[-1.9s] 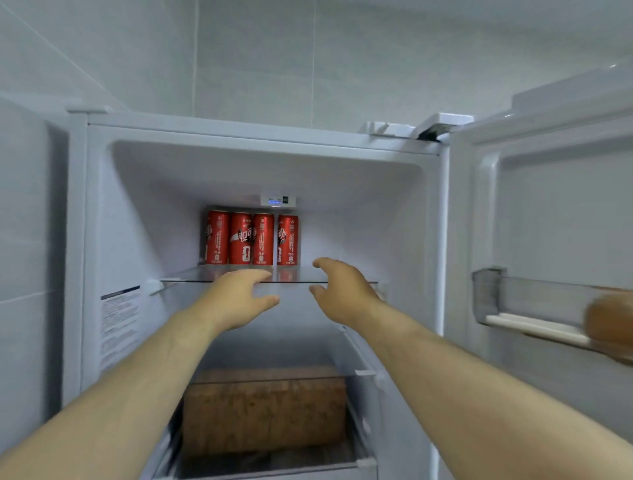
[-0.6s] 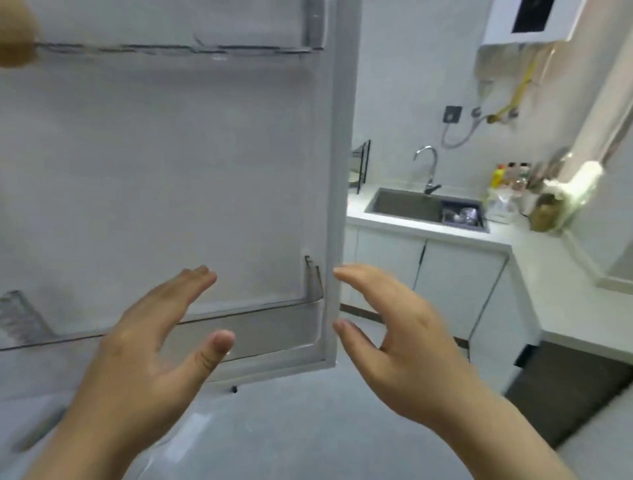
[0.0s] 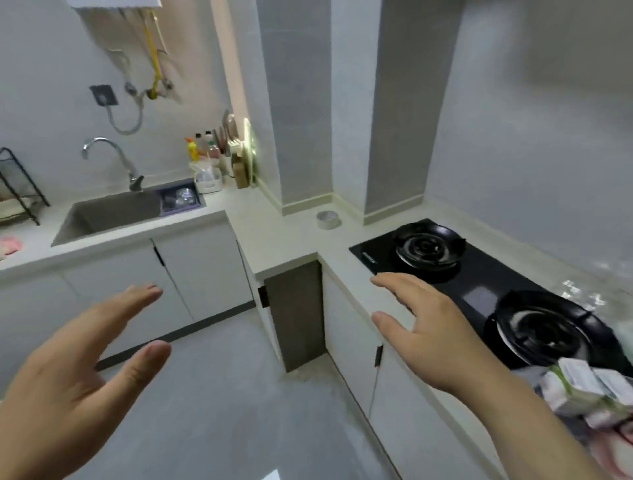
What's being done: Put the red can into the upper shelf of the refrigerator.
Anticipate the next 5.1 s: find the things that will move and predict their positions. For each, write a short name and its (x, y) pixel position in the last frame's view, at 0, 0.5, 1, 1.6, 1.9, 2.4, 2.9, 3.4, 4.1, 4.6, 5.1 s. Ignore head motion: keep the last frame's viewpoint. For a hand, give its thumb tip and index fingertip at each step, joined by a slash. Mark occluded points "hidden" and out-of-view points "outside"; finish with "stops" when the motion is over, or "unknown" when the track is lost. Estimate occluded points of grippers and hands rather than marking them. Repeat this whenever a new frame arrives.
red cola can: hidden outside outside outside outside outside outside (611, 297) (419, 325) (122, 479) hidden
left hand: (159, 347)/(162, 290) (461, 256)/(456, 227) (541, 280)/(553, 267) (620, 351)/(632, 342) (628, 348)/(632, 337) (602, 340)/(615, 329) (579, 304)/(599, 290) (512, 264)/(523, 248) (355, 375)/(332, 339) outside unknown
right hand: (374, 311)/(364, 274) outside outside outside outside outside outside (615, 271)/outside (429, 328)/(432, 291) outside unknown

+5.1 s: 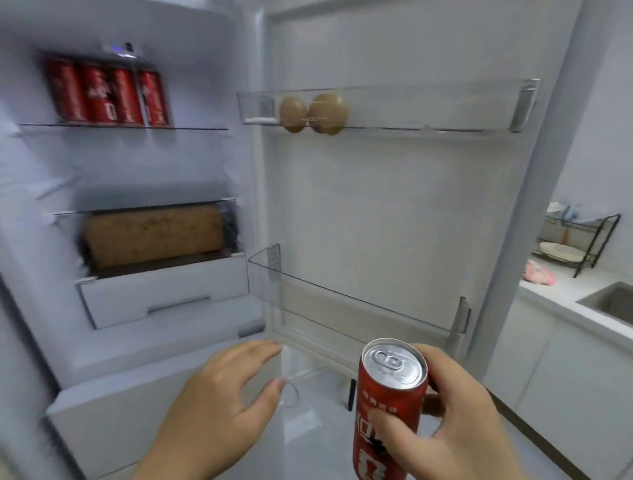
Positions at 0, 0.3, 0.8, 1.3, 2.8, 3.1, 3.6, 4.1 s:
red cola can: (387, 416) (307, 335) (239, 265) (171, 164) (170, 93) (170, 95) stops
left hand: (282, 388)/(291, 349) (229, 326)/(232, 297) (164, 261)/(163, 234) (120, 150)/(116, 128) (145, 119)/(140, 122) stops
right hand: (376, 437)/(374, 354) (297, 344)/(292, 283) (220, 256)/(225, 225) (154, 142)/(173, 123) (155, 65)/(171, 62) (156, 79)/(170, 73) (157, 97)/(171, 93) (159, 98)/(173, 97)

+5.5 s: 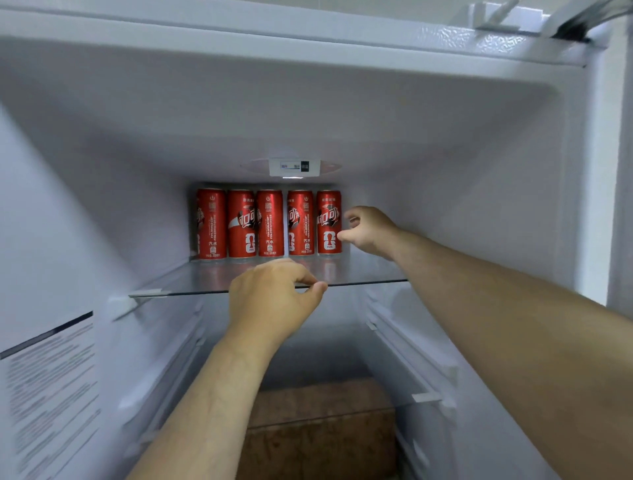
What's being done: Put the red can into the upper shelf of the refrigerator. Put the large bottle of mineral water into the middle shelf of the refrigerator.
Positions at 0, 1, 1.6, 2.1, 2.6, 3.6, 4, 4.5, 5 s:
left hand: (326, 275)/(316, 278) (342, 340)/(323, 301) unknown
right hand: (335, 237)/(342, 222) (418, 368)/(412, 306) unknown

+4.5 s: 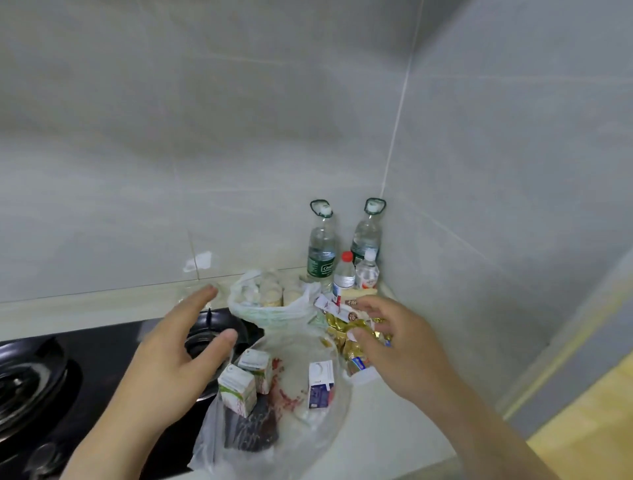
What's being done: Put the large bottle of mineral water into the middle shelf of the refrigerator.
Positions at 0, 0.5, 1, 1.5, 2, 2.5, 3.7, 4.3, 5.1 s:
large water bottle with green handle: (321, 248) (321, 248) (321, 248) (325, 246) (326, 248) (327, 242) (377, 257) outside hidden
large water bottle with green handle: (367, 242) (367, 242) (367, 242) (368, 235) (365, 240) (363, 230) (456, 267) hidden hidden
left hand: (236, 331)/(221, 285) (315, 256)/(298, 235) (334, 227)/(324, 214) (335, 219)/(326, 214) (336, 219)/(330, 222) (333, 212)/(328, 216) (401, 207)/(396, 200) unknown
right hand: (354, 329)/(350, 299) (391, 276)/(391, 257) (388, 236)/(390, 226) (370, 222)/(374, 225) (361, 216)/(366, 220) (360, 206)/(366, 209) (463, 202)/(479, 216) unknown

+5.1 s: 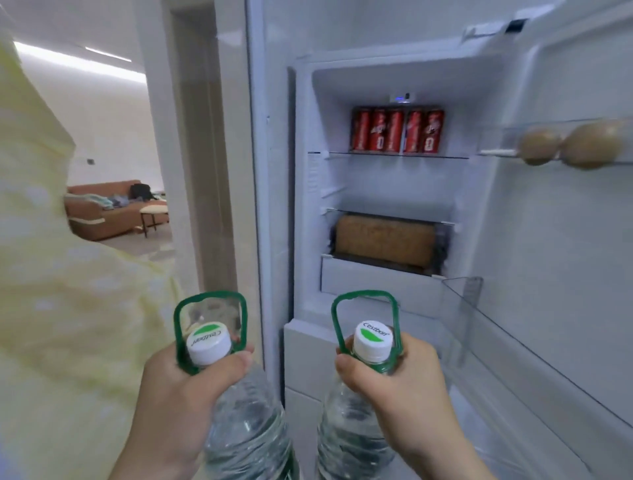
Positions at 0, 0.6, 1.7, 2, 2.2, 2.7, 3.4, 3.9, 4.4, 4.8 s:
large water bottle with green handle: (243, 428) (307, 347) (359, 290) (364, 289) (366, 290) (369, 291) (364, 268) stops
large water bottle with green handle: (356, 426) (351, 326) (393, 261) (392, 259) (393, 258) (390, 254) (398, 268) (405, 263) (415, 267) (418, 233)
left hand: (253, 369)/(250, 338) (298, 268)/(298, 255) (374, 229)/(371, 225) (378, 224)/(375, 222) (378, 224)/(377, 222) (372, 225)/(364, 223) (385, 275)/(407, 287) (404, 249)/(420, 264) (415, 239)/(432, 254) (422, 207)/(438, 222)
right hand: (335, 366)/(351, 359) (358, 280)/(373, 290) (392, 232)/(396, 237) (394, 228)/(398, 233) (395, 226)/(399, 232) (397, 224)/(400, 225) (402, 238)/(407, 237) (404, 238)/(412, 244) (422, 258)/(419, 249) (427, 221)/(418, 212)

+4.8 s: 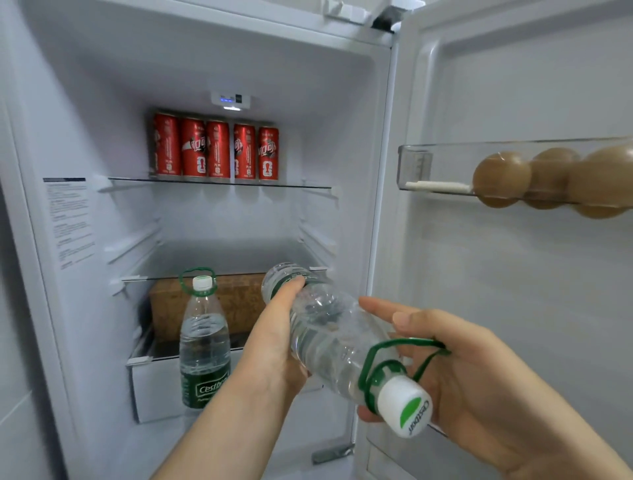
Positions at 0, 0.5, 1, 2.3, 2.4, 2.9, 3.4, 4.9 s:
large water bottle with green handle: (331, 335) (301, 275) (282, 257) (288, 234) (288, 233) (291, 232) (292, 232) (276, 231)
left hand: (312, 275)/(334, 292) (293, 233)/(309, 253) (290, 248)/(281, 231) (297, 224)/(284, 223) (297, 224)/(283, 222) (301, 227)/(289, 220) (302, 227)/(291, 220) (294, 227)/(280, 229)
right hand: (392, 342)/(333, 302) (326, 280)/(321, 254) (291, 286)/(286, 250) (303, 256)/(309, 242) (303, 255)/(311, 242) (308, 252)/(315, 244) (308, 251)/(313, 243) (282, 248)/(287, 240)

